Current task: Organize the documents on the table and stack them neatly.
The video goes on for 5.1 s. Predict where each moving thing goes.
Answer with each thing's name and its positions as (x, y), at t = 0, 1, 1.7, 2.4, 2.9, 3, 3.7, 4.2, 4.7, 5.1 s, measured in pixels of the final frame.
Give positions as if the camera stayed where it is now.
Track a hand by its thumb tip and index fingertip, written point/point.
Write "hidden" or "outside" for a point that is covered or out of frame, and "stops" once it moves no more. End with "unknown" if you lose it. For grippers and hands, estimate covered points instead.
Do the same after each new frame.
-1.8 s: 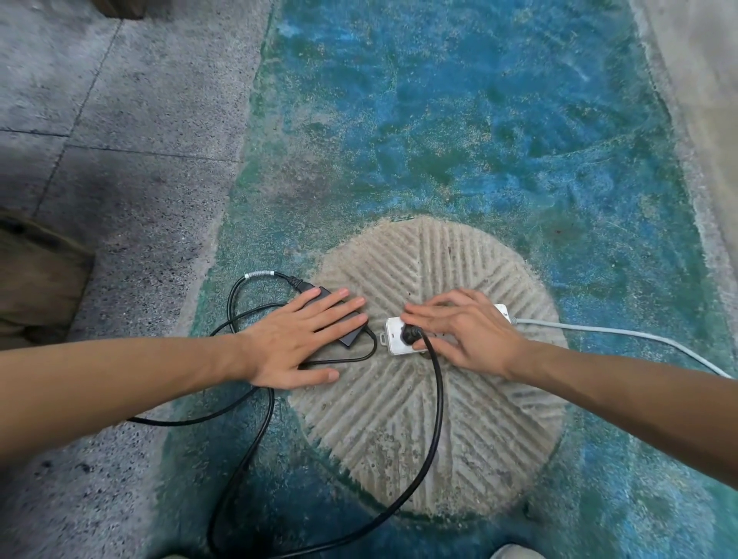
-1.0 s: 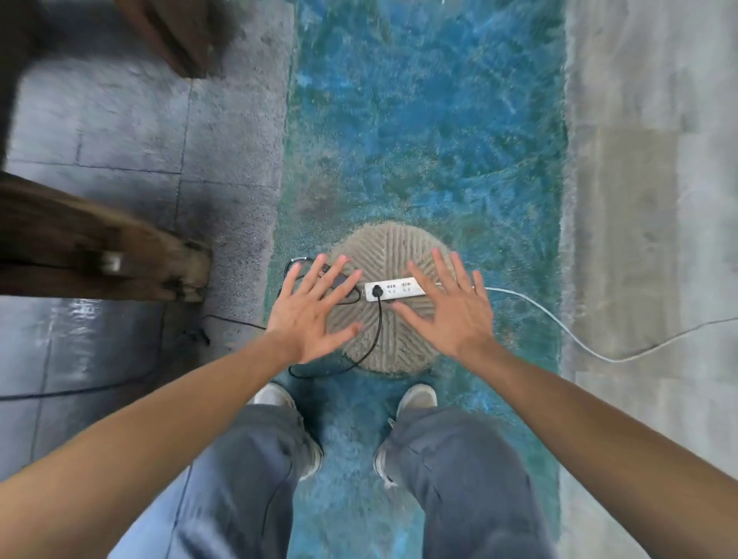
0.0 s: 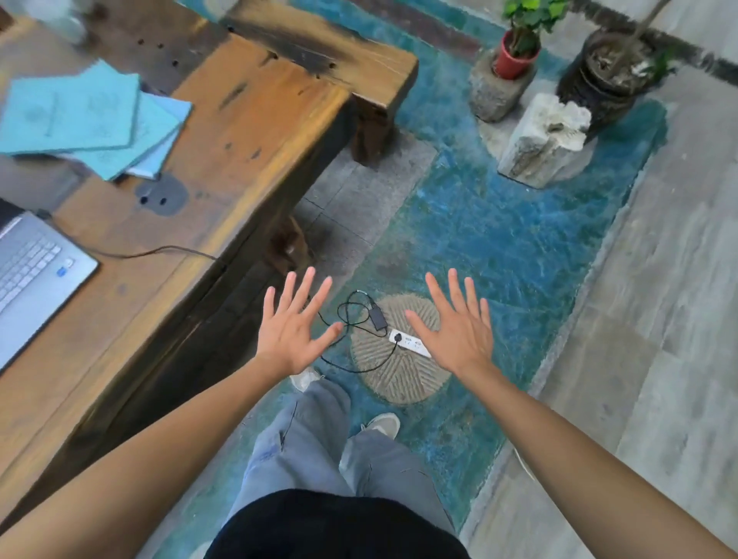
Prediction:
teal booklet: (69, 113) (69, 113) (69, 113) (67, 111) (67, 94) (77, 94) (107, 117) (104, 110) (110, 117) (117, 125)
left hand: (339, 321)/(328, 279) (82, 177)/(58, 164) (26, 137)/outside (43, 139)/(31, 142) (20, 120)/(7, 115) (26, 117)/(12, 108) (54, 132)/(50, 134) (60, 127)/(52, 125) (80, 146)/(66, 146) (84, 151)/(78, 161)
right hand: (411, 310)/(433, 274) (144, 168)/(152, 136) (93, 106)/(92, 80) (122, 78)/(129, 77) (143, 84)/(136, 83) (153, 93)/(148, 92) (157, 98)/(164, 98) (125, 75)/(122, 75) (109, 80)/(106, 84) (111, 88)/(119, 85)

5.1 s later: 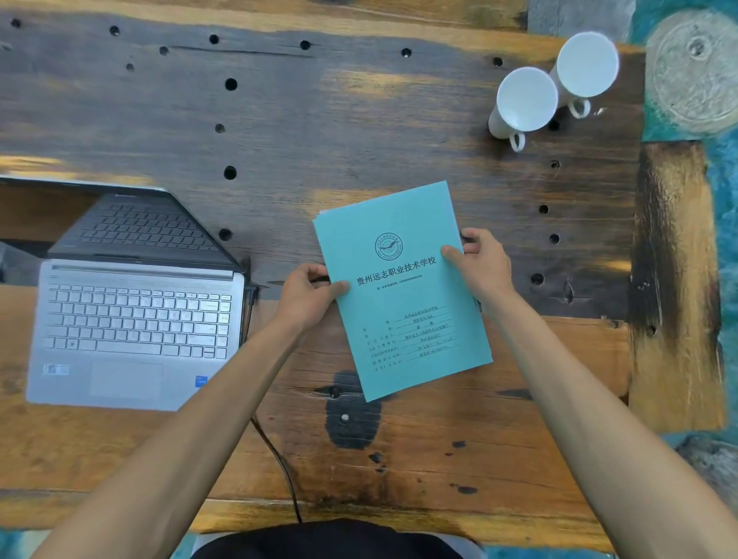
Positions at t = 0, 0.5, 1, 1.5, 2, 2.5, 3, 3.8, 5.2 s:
teal booklet: (402, 289) (415, 291) (422, 323) (383, 423) (383, 395) (383, 418) (381, 396) (381, 376) (364, 357)
left hand: (345, 284)/(331, 277) (364, 280)/(361, 246) (354, 345)/(363, 304) (292, 431)/(290, 389) (293, 401)/(294, 359) (293, 428)/(290, 391) (295, 404)/(296, 372) (298, 388)/(298, 354) (309, 346)/(313, 338)
right hand: (448, 244)/(461, 231) (458, 254)/(463, 237) (493, 284)/(498, 257) (471, 402)/(474, 399) (476, 396)/(471, 367) (474, 396)/(469, 377) (465, 388)/(463, 367) (459, 389)/(457, 376) (421, 355)/(423, 359)

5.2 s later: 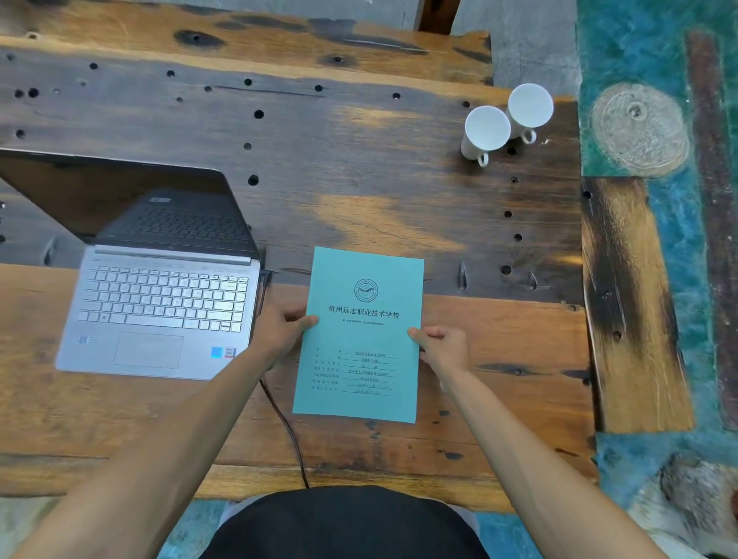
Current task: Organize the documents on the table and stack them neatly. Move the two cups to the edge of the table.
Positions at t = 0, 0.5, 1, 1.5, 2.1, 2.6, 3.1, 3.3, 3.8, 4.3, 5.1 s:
white cup: (485, 133) (485, 133) (485, 133) (485, 133) (485, 133) (485, 133) (485, 133) (485, 133) (485, 133) (485, 133) (486, 168)
white cup: (528, 110) (528, 110) (528, 110) (528, 110) (528, 110) (528, 110) (528, 110) (528, 110) (528, 110) (527, 110) (553, 149)
left hand: (315, 320)/(318, 312) (320, 334)/(318, 300) (386, 386)/(352, 332) (396, 450)/(350, 404) (437, 537)/(388, 487) (549, 468)/(499, 413) (545, 272)/(496, 244) (527, 219)/(489, 199) (476, 169)/(486, 168) (489, 159)/(491, 163) (494, 199)/(502, 200)
right hand: (410, 332)/(412, 336) (417, 334)/(432, 330) (457, 370)/(479, 320) (459, 422)/(469, 352) (481, 495)/(482, 414) (601, 441)/(617, 378) (602, 277)/(612, 238) (596, 212)/(601, 184) (551, 139)/(547, 142) (532, 134)/(519, 143) (554, 177)/(543, 184)

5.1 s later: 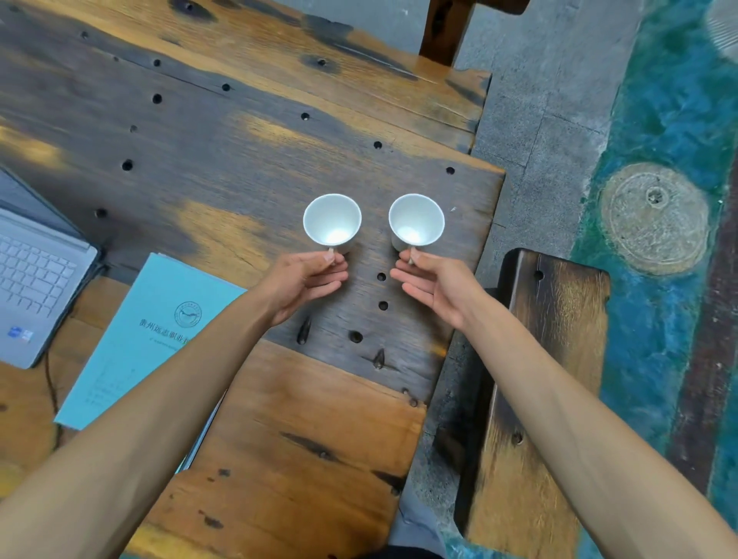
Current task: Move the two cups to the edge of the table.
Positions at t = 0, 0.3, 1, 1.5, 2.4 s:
white cup: (332, 221) (303, 295) (244, 499) outside outside
white cup: (416, 221) (393, 288) (326, 513) outside outside
left hand: (333, 258)/(344, 261) (306, 336)/(318, 339) (239, 543)/(250, 550) outside outside
right hand: (410, 253)/(399, 256) (387, 325)/(376, 326) (320, 555)/(310, 547) outside outside

